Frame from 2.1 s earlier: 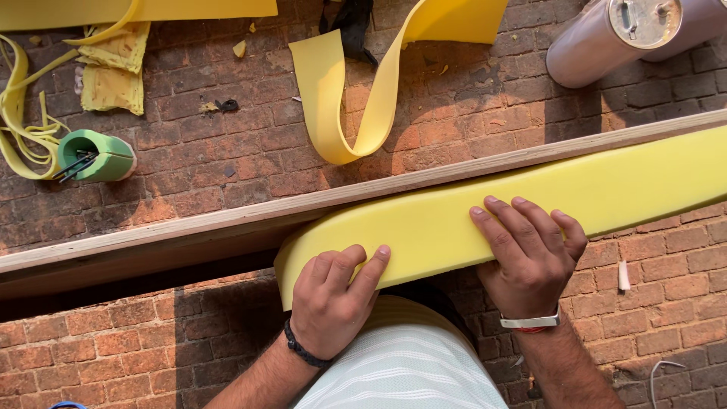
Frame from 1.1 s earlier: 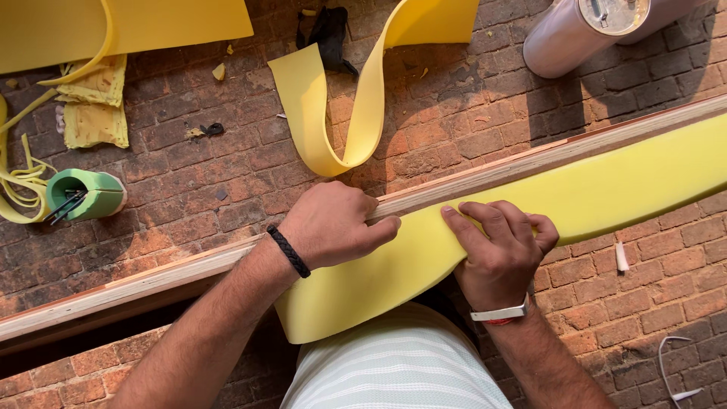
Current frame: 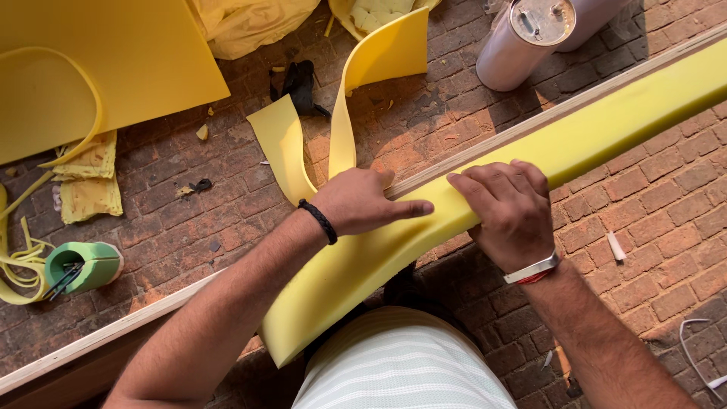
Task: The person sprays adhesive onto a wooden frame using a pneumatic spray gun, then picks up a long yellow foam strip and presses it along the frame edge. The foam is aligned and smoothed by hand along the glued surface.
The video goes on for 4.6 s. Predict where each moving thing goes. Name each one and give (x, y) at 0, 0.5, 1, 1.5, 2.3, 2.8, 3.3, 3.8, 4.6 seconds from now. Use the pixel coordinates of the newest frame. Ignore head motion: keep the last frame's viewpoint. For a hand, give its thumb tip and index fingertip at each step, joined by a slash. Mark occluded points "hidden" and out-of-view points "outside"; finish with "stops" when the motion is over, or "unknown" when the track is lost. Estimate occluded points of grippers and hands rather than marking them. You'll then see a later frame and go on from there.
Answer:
long thick yellow foam strip: (443, 207) (439, 176) (411, 146) (406, 144) (458, 107) (481, 128) (350, 183) (269, 228) (229, 233)
left hand: (428, 214)/(379, 204) (426, 205)/(397, 158) (412, 178)/(380, 168) (395, 170)/(366, 163) (460, 137)/(428, 121) (441, 145)/(450, 114) (275, 306)/(205, 330) (105, 374)/(117, 353) (81, 305)/(99, 298)
right hand: (468, 191)/(456, 172) (469, 155)/(464, 144) (442, 156)/(440, 134) (447, 172)/(421, 117) (481, 130)/(481, 102) (519, 137)/(500, 85) (413, 201)/(379, 162) (292, 229)/(275, 204) (241, 218)/(229, 212)

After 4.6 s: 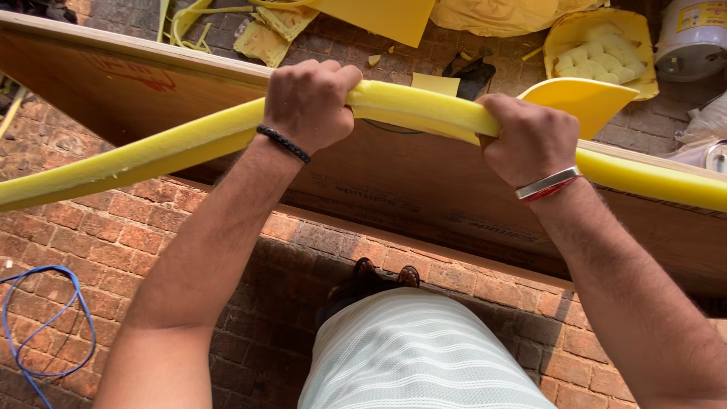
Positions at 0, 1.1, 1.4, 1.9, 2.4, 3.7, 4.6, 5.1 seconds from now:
long thick yellow foam strip: (471, 117) (469, 175) (467, 178) (466, 136) (474, 124) (460, 139) (457, 127) (425, 127)
left hand: (337, 83)/(348, 89) (335, 175)/(353, 162) (339, 184)/(359, 167) (339, 112)/(350, 119) (352, 93)/(363, 97) (350, 126)/(358, 133) (357, 99)/(360, 104) (372, 128)/(372, 92)
right hand: (481, 116)/(480, 104) (478, 179)/(478, 157) (483, 181)/(478, 160) (489, 162)/(493, 134) (480, 152)/(494, 109) (481, 149)/(468, 128) (457, 134)/(465, 116) (416, 157)/(422, 102)

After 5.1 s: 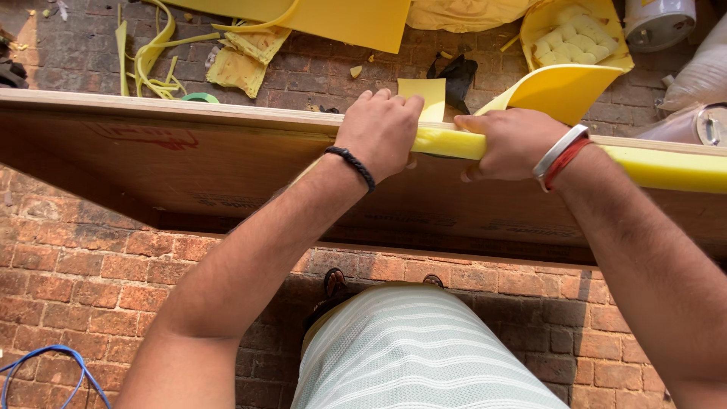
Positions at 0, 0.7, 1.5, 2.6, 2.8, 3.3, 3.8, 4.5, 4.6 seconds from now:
long thick yellow foam strip: (468, 144) (470, 141) (449, 127) (373, 136) (378, 140) (363, 135) (362, 135) (362, 121) (363, 121)
left hand: (410, 153)/(408, 116) (411, 150)/(397, 130) (277, 189)/(256, 179) (227, 147)/(239, 131) (229, 135)/(242, 122) (227, 133)/(240, 128) (234, 148)/(244, 140) (239, 114)/(244, 111) (237, 113)/(245, 110)
right hand: (462, 176)/(456, 118) (461, 172)/(481, 115) (450, 159)/(449, 89) (384, 139)/(400, 124) (379, 136)/(392, 128) (370, 153)/(364, 125) (381, 152)/(369, 128) (367, 151)/(376, 121) (365, 150)/(376, 119)

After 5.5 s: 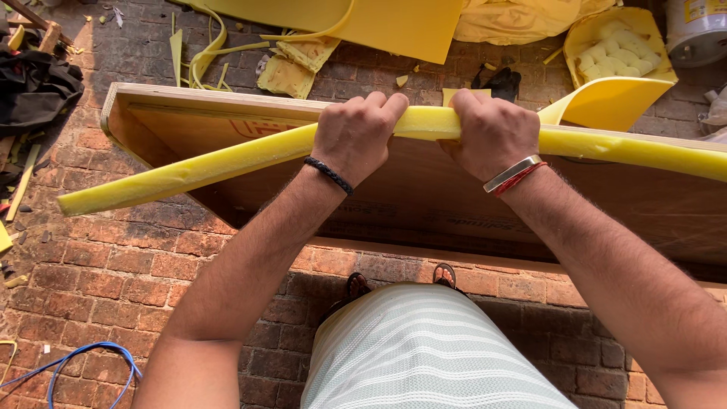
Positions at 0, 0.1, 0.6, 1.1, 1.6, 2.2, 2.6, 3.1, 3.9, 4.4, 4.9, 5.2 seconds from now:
long thick yellow foam strip: (551, 140) (553, 140) (568, 140) (569, 138) (563, 136) (610, 159) (589, 134) (533, 140) (507, 138) (500, 138) (499, 141) (490, 135)
left hand: (378, 120)/(391, 112) (379, 121)/(390, 113) (384, 120)/(389, 111) (388, 119)/(390, 113) (396, 140)/(393, 117) (395, 142)/(392, 119) (286, 166)/(267, 135) (265, 138)/(243, 121) (279, 136)/(264, 116) (251, 106)/(257, 104) (268, 133)/(260, 116) (256, 115)/(259, 110)
right hand: (438, 137)/(462, 112) (438, 136)/(460, 112) (446, 144)/(449, 111) (440, 159)/(445, 107) (433, 143)/(446, 123) (487, 160)/(494, 134) (475, 168)/(475, 92) (368, 135)/(384, 110) (400, 141)/(408, 110) (386, 127)/(401, 107) (402, 133)/(401, 111) (393, 138)/(398, 111)

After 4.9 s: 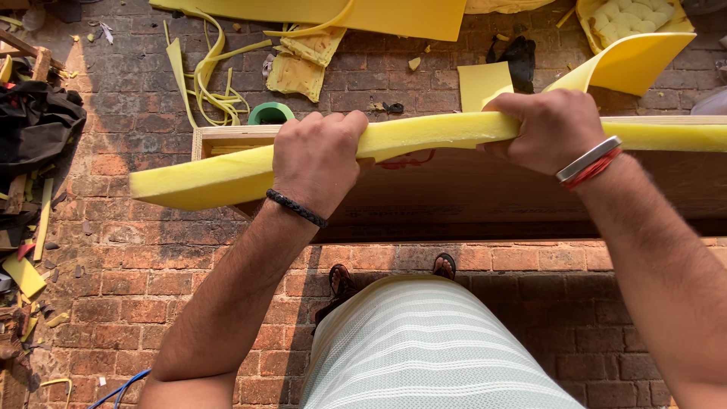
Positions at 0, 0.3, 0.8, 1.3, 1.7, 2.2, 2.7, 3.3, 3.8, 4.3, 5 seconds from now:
long thick yellow foam strip: (642, 136) (634, 131) (630, 138) (611, 128) (604, 128) (605, 130) (597, 116) (538, 128) (543, 123) (547, 122) (541, 118)
left hand: (360, 153)/(355, 137) (347, 135)/(353, 131) (341, 125)/(350, 124) (344, 120)/(349, 123) (355, 133)/(354, 126) (348, 123)/(351, 123) (297, 125)/(299, 112) (294, 118)/(293, 120) (295, 113)/(293, 117) (297, 113)/(296, 114) (316, 127)/(315, 116)
right hand: (491, 132)/(490, 109) (483, 138)/(489, 109) (475, 143)/(493, 119) (435, 135)/(443, 117) (440, 141)/(443, 112) (437, 143)/(443, 120) (439, 140)/(439, 104) (352, 142)/(359, 114) (356, 130)/(356, 111) (363, 133)/(360, 114) (355, 138)/(366, 118)

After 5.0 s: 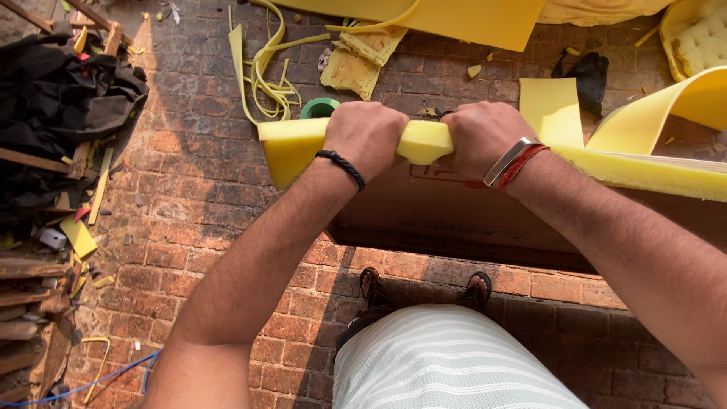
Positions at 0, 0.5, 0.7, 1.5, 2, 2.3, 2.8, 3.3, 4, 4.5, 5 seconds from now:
long thick yellow foam strip: (670, 175) outside outside outside outside outside outside outside outside outside outside
left hand: (398, 147)/(398, 136) (457, 200)/(467, 123) (592, 235)/(613, 161) (598, 157)/(554, 130) (615, 151)/(651, 139) (626, 142)/(619, 136) (611, 135)/(609, 140) (642, 164)/(630, 137) outside outside outside
right hand: (437, 163)/(451, 143) (606, 216)/(688, 166) (717, 235)/outside (662, 143)/(647, 125) (666, 142)/(641, 129) (630, 134)/(613, 136) (632, 139)/(611, 147) (659, 144)/(643, 138) outside outside outside

